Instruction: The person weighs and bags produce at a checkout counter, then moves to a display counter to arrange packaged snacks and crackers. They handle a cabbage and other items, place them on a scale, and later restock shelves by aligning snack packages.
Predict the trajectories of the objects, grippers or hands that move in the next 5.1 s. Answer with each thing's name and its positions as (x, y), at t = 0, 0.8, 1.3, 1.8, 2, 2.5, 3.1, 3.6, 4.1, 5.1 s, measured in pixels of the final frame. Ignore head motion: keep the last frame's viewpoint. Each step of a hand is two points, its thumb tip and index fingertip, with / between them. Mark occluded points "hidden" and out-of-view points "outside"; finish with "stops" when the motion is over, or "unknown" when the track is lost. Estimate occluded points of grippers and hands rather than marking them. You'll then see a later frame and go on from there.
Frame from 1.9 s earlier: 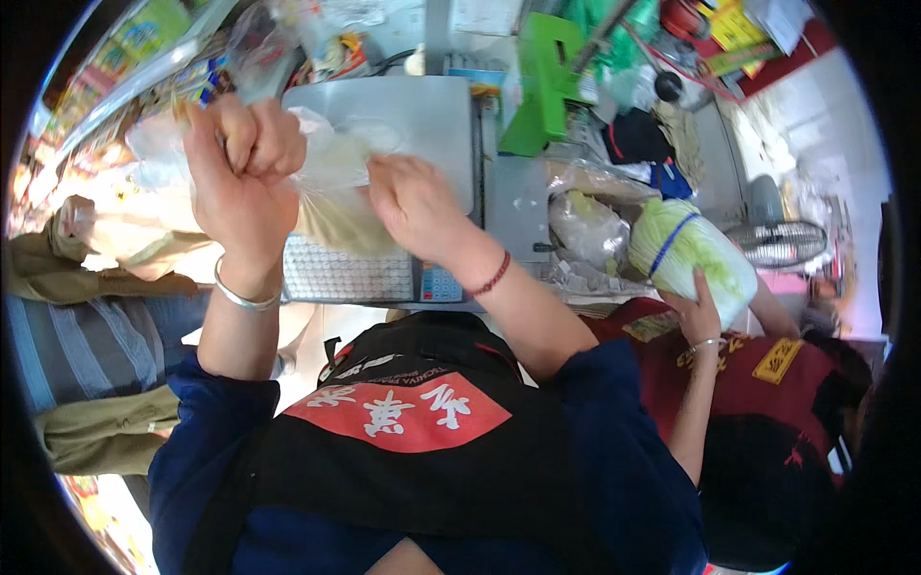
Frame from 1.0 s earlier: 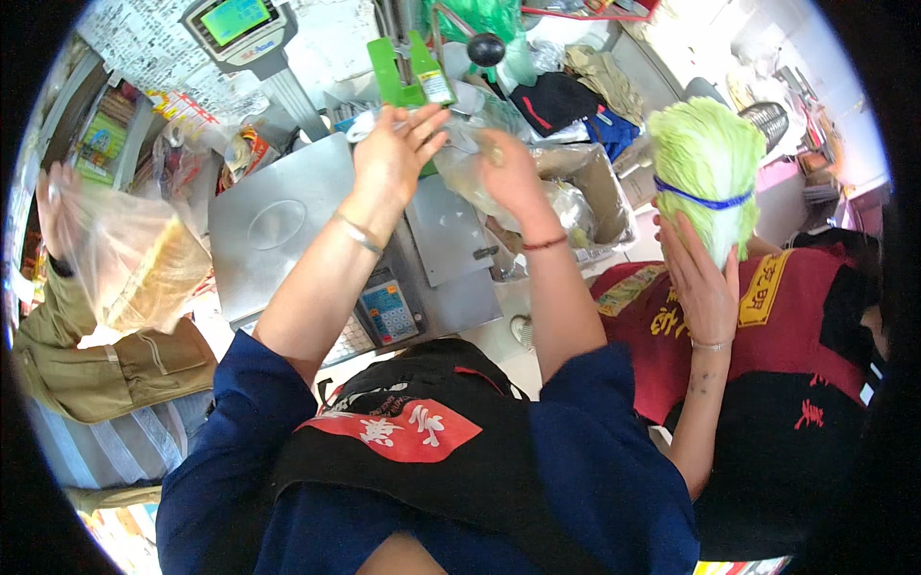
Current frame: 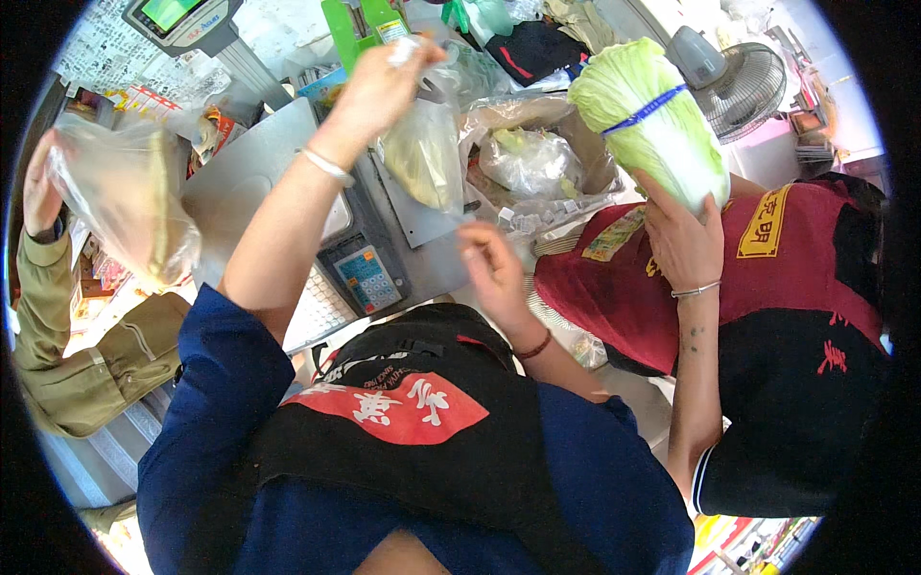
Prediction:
clear plastic bag of pale yellow food: (422, 155) (204, 379) (205, 443) (186, 415) (208, 426) (206, 519) hidden hidden hidden hidden
flatbread wedge in a clear plastic bag: (141, 201) (141, 201) (141, 201) (141, 201) (141, 201) (141, 201) (141, 201) (141, 201) (239, 191) (228, 209)
bag sealer lever with black knob: (465, 96) outside stops
small white price sticker: hidden hidden hidden hidden hidden hidden hidden hidden (339, 242) (420, 240)
right hand: (465, 252)/(462, 235) (439, 280)/(435, 279) (440, 272)/(437, 266) (406, 279)/(410, 256) (400, 285)/(411, 255) (389, 278)/(403, 256) (375, 269)/(398, 231) (364, 252)/(363, 261) (340, 237)/(342, 249) (428, 247)/(425, 260)

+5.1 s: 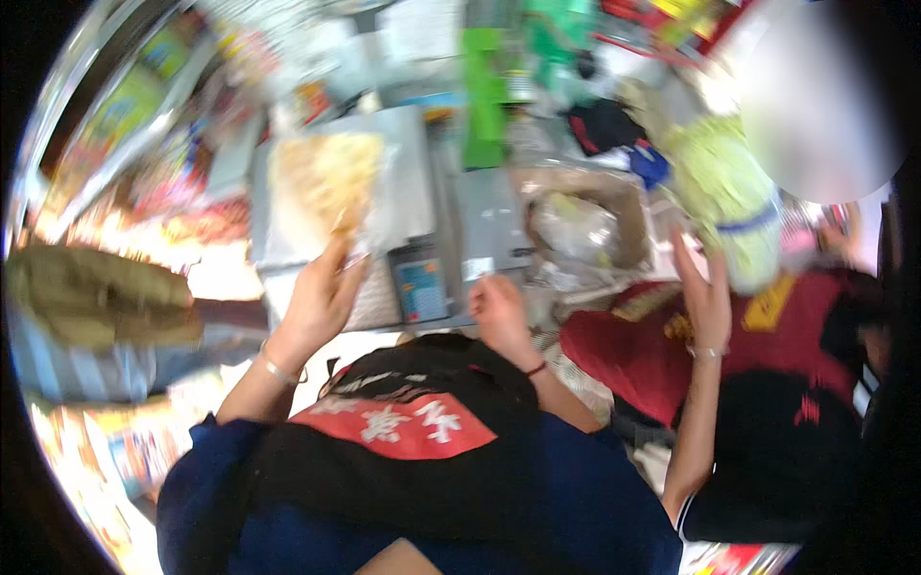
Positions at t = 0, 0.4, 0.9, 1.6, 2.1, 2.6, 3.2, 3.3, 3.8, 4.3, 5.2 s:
flatbread wedge in a clear plastic bag: (328, 184) (309, 211) (302, 209) (360, 314) (529, 244) (477, 196) (499, 190) (497, 190) (554, 207) (496, 239) (194, 311)
bag sealer lever with black knob: (546, 35) (546, 35) (546, 35) (546, 35) (546, 35) (546, 35) (561, 184) (560, 191) (552, 32) stops
small white price sticker: (478, 269) (412, 160) (362, 168) hidden hidden hidden hidden hidden hidden hidden hidden
left hand: (364, 266)/(355, 253) (336, 317)/(316, 319) (305, 311)/(293, 305) (551, 171)/(573, 146) (525, 159)/(528, 169) (437, 100)/(464, 101) (442, 109)/(462, 111) (446, 101)/(459, 105) (537, 133)/(546, 132) (460, 151)/(480, 154) (54, 298)/(61, 285)
right hand: (483, 277)/(478, 288) (420, 167)/(414, 173) (358, 174)/(372, 149) (380, 274)/(381, 185) (536, 186)/(537, 179) (527, 151)/(530, 138) (542, 238)/(542, 248) (543, 257)/(543, 251) (514, 305)/(509, 300) (500, 291)/(494, 287) (454, 294)/(443, 299)

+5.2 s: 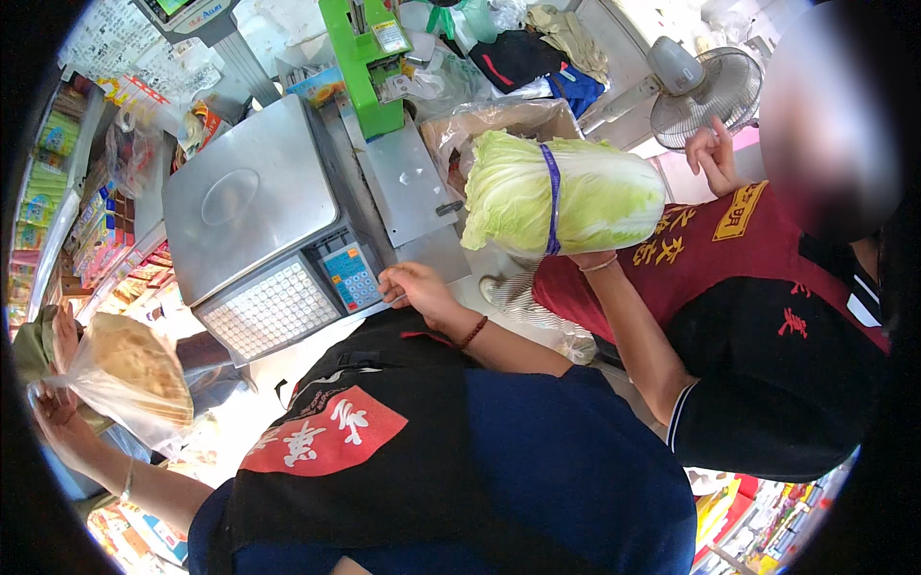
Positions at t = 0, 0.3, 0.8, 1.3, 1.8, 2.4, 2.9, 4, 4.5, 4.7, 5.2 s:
flatbread wedge in a clear plastic bag: (132, 374) (139, 390) (115, 445) (115, 445) (115, 445) hidden hidden hidden hidden hidden hidden
napa cabbage with blue band: (561, 196) (561, 196) (561, 196) (561, 196) (399, 211) (242, 183) (243, 179) (262, 179) stops
right hand: (388, 270)/(380, 278) (374, 275)/(367, 280) (374, 278)/(370, 285) (413, 245)/(409, 227) (451, 145)/(357, 174) (323, 128)/(302, 121) (384, 180)/(382, 171) (389, 288)/(392, 258) (391, 284)/(393, 249) (388, 285)/(395, 248) (374, 288)/(391, 249)

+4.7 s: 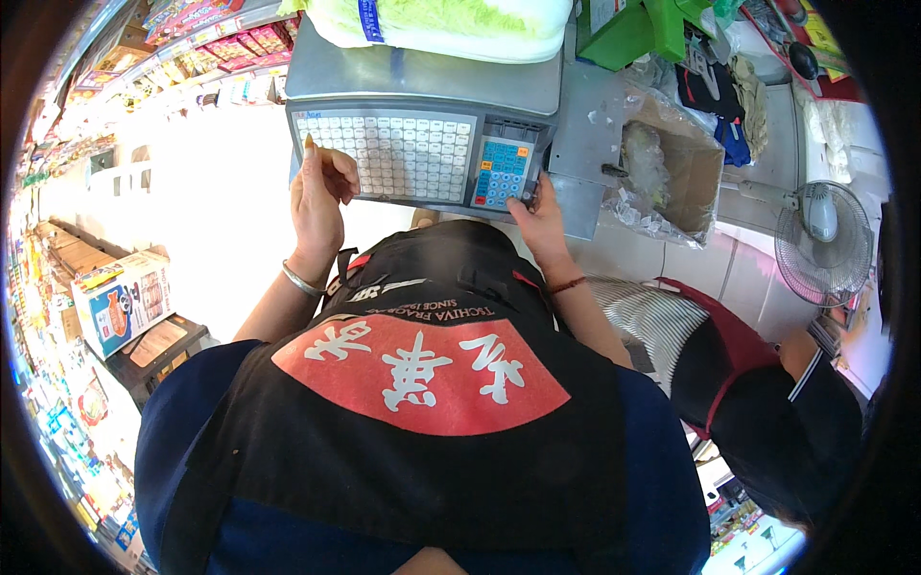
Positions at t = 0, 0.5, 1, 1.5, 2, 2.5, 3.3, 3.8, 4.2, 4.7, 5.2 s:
napa cabbage with blue band: (436, 22) (436, 22) (436, 22) (436, 22) (436, 22) (436, 22) outside outside outside (434, 12) (464, 61)
white barcode price sticker: hidden hidden hidden hidden (507, 131) (513, 131) (415, 0) (390, 21) (391, 21) (376, 29) hidden
left hand: (304, 148)/(344, 173) (315, 144)/(350, 173) (324, 142)/(353, 172) (326, 150)/(357, 179) (340, 143)/(367, 171) (341, 148)/(369, 177) (384, 25)/outside (371, 26)/outside (391, 16)/outside (360, 19)/outside (375, 107)/(347, 23)
right hand: (508, 199)/(531, 168) (494, 193)/(529, 167) (494, 191)/(535, 160) (521, 168)/(545, 155) (512, 143)/(507, 152) (517, 133)/(516, 140) (430, 25)/outside (402, 31)/(407, 12) (448, 0)/outside outside (714, 194)/(663, 113)

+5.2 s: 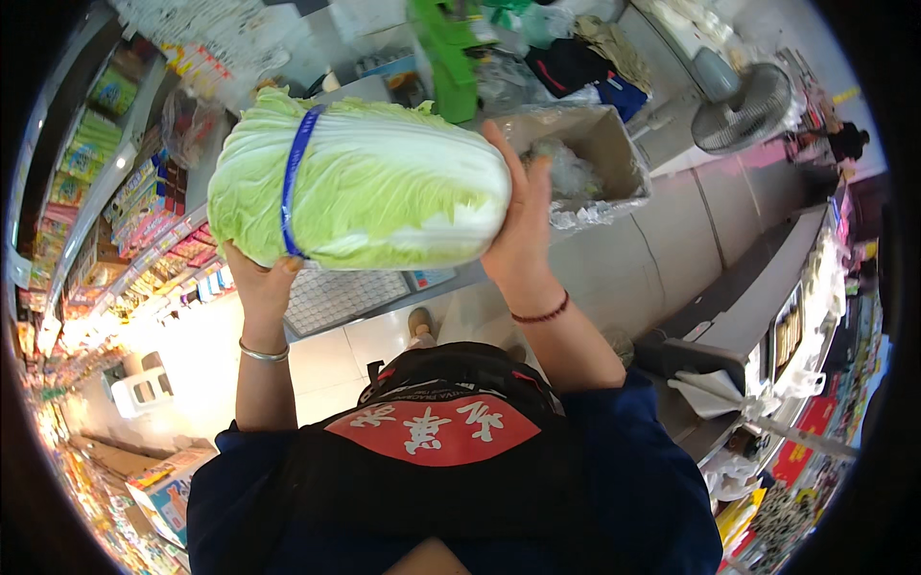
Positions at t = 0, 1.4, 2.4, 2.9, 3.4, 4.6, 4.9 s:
napa cabbage with blue band: (360, 184) (733, 434) (608, 534) (601, 531) (629, 529) stops
white barcode price sticker: hidden (769, 433) (624, 546) (610, 552) (642, 549) (637, 555) (637, 555)
left hand: (293, 253)/(257, 204) (753, 382)/(755, 362) (638, 549)/(642, 547) (639, 517)/(643, 518) (639, 512)/(655, 511) (602, 527)/(603, 515) (604, 524)/(606, 512)
right hand: (546, 157)/(485, 131) (724, 502)/(721, 481) (562, 539)/(563, 526) (582, 550)/(586, 529) (609, 522)/(600, 503) (471, 563)/(460, 560) (472, 552)/(461, 555)

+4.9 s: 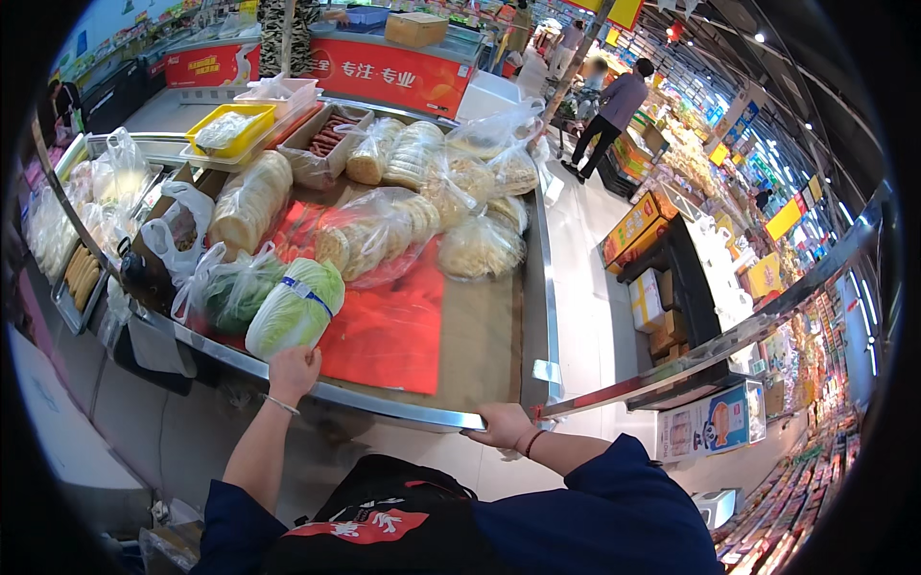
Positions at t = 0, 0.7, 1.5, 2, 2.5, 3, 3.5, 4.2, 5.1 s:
left hand: (320, 351)/(310, 364) (338, 356)/(327, 368) (380, 407)/(369, 381) (367, 406)/(364, 386) (362, 403)/(362, 381) (363, 404)/(363, 382) (362, 403)/(361, 384) (362, 403)/(360, 384) (390, 400)/(371, 372)
right hand: (468, 432)/(483, 423) (471, 430)/(488, 421) (475, 427)/(494, 417) (476, 428)/(491, 416) (472, 426)/(476, 404) (475, 427)/(487, 410) (473, 428)/(488, 413) (474, 427)/(487, 411) (480, 409)/(492, 409)

